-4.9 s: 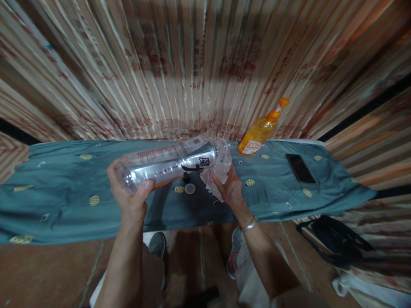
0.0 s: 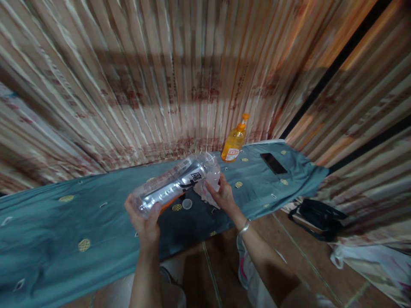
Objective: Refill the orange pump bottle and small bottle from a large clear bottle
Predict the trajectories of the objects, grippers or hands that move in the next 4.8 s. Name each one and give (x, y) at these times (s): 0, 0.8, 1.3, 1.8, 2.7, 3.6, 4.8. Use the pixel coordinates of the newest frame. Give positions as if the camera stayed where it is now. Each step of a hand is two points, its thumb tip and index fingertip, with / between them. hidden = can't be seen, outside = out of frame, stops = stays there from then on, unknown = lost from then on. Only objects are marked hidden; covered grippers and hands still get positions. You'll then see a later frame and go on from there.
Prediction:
large clear bottle with silver label: (170, 186) (167, 185) (167, 183) (166, 184) (162, 183) stops
left hand: (157, 200)/(139, 193) (154, 199)/(137, 187) (155, 197)/(138, 184) (155, 197)/(134, 186) (151, 197)/(128, 183) (152, 196)/(135, 187) (151, 197)/(133, 186)

